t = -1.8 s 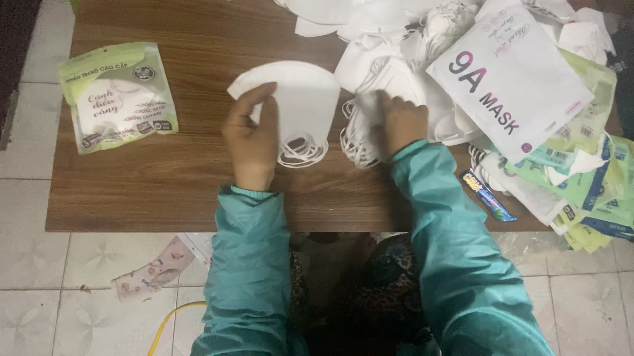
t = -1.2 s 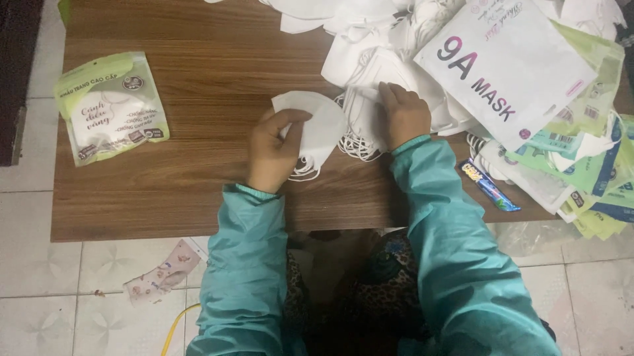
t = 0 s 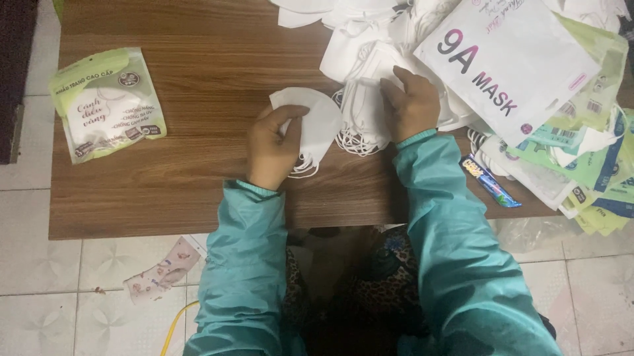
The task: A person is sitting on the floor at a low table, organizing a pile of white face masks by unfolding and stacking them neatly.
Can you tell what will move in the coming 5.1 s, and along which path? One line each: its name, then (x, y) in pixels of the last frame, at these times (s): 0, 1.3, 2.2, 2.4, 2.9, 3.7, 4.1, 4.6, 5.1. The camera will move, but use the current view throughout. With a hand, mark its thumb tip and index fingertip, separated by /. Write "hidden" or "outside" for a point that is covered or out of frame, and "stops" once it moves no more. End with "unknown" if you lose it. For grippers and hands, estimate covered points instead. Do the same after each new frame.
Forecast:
stack of white face masks: (308, 123) (327, 140) (304, 127) (302, 126) (291, 119) (317, 129) (321, 133) (327, 137) (282, 111)
white folded face mask: (371, 99) (345, 152) (312, 135) (311, 134) (299, 125) hidden hidden hidden hidden
white folded face mask: hidden (377, 95) (369, 109) (367, 109) (367, 111) (336, 146) (338, 148) (339, 151) (289, 118)
left hand: (294, 119)/(307, 112) (334, 134)/(327, 127) (292, 111)/(293, 114) (294, 117)/(288, 111) (282, 108)/(283, 106) (304, 116)/(310, 116) (313, 118)/(320, 118) (322, 123)/(327, 120) (267, 100)/(273, 98)
right hand: (386, 84)/(384, 84) (349, 124)/(348, 115) (383, 111)/(395, 79) (387, 104)/(392, 75) (369, 113)/(366, 112) (352, 128)/(349, 122) (351, 128)/(347, 123) (345, 128)/(343, 123) (388, 109)/(387, 102)

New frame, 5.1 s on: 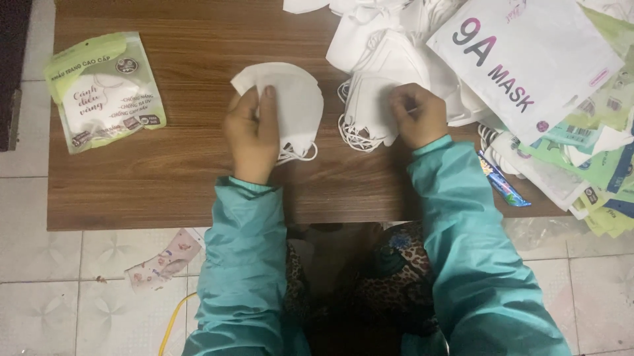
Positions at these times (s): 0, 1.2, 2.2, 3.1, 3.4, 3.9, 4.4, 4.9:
stack of white face masks: (284, 103) (291, 107) (296, 108) (317, 120) (291, 104) stops
white folded face mask: (378, 104) (374, 110) (348, 125) (330, 126) (299, 110) stops
white folded face mask: hidden hidden hidden hidden (379, 110) (373, 117) (351, 125) (339, 124)
left hand: (269, 91)/(275, 89) (276, 93)/(283, 89) (288, 96)/(292, 90) (313, 108)/(321, 106) (278, 93)/(283, 88) (284, 94)/(289, 90) stops
right hand: (395, 102)/(393, 94) (393, 107)/(381, 78) (371, 105)/(367, 109) (363, 101)/(358, 105) (399, 102)/(403, 90) (389, 120)/(395, 103) (378, 119)/(359, 114) (357, 134)/(348, 116)

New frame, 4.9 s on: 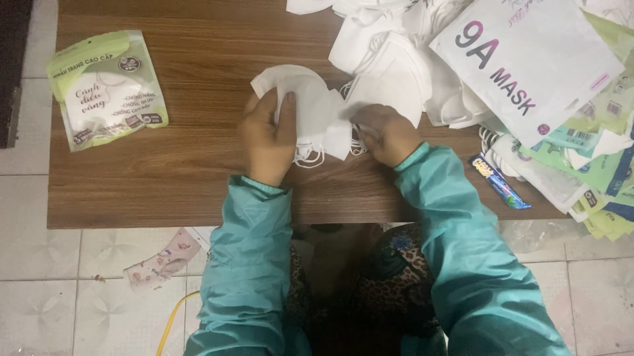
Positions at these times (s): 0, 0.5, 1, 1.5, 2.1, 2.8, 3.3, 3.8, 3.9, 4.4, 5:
stack of white face masks: (297, 106) (296, 105) (295, 104) (289, 101) (296, 104) (334, 131) (338, 134) (283, 98) (285, 99) (293, 105) (330, 143)
white folded face mask: (342, 125) (342, 125) (341, 118) (350, 145) (355, 155) (353, 198) (353, 198) (353, 198) (343, 199) (335, 201) (340, 165)
white folded face mask: (392, 82) (392, 82) (392, 82) (370, 109) (376, 110) (349, 146) (352, 148) (292, 108) (294, 108) (300, 115) hidden
left hand: (289, 94)/(292, 89) (287, 92)/(290, 88) (284, 93)/(287, 88) (279, 91)/(281, 86) (288, 94)/(290, 91) (331, 114)/(338, 113) (341, 122)/(342, 115) (264, 91)/(272, 89) (265, 92)/(274, 88) (279, 95)/(285, 95) (328, 123)/(334, 122)
right hand: (359, 135)/(350, 117) (356, 149)/(340, 128) (338, 145)/(340, 136) (390, 94)/(396, 68) (403, 89)/(395, 85) (357, 117)/(355, 109) (353, 116)/(352, 110) (355, 182)/(354, 163) (353, 231)/(341, 218) (350, 209)/(336, 203) (340, 160)/(350, 152)

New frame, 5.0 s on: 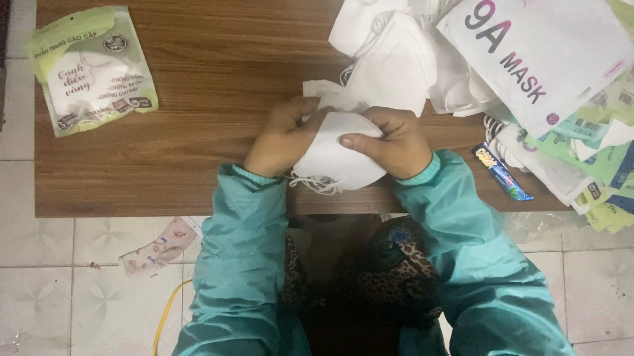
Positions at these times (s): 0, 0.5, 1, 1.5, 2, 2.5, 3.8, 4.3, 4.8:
stack of white face masks: (329, 129) (332, 126) (317, 112) (298, 91) (298, 91) (298, 91) (331, 123) (337, 127) (340, 129)
white folded face mask: (339, 151) (340, 144) (328, 121) (307, 98) (305, 100) (305, 99) hidden hidden hidden
white folded face mask: (389, 69) (389, 69) (389, 69) (382, 82) (372, 94) (360, 104) (352, 144) (354, 146) (358, 146)
left hand: (327, 107)/(333, 106) (327, 108)/(335, 105) (316, 97)/(306, 93) (283, 74)/(292, 72) (282, 74)/(290, 72) (284, 76)/(289, 73) (325, 104)/(326, 102) (333, 106)/(342, 111) (351, 116)/(344, 112)
right hand: (339, 146)/(349, 138) (341, 132)/(350, 128) (363, 106)/(364, 99) (395, 111)/(410, 69) (406, 101)/(407, 81) (383, 123)/(373, 113) (362, 114)/(361, 109) (360, 113)/(362, 106) (363, 109)/(364, 104)

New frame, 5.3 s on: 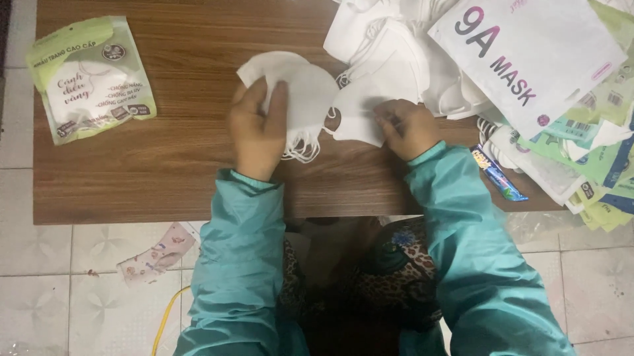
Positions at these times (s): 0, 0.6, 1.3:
white folded face mask: (365, 107) (366, 107) (349, 114)
right hand: (375, 120)/(379, 114) (383, 136)/(385, 107) (377, 122)/(364, 106)

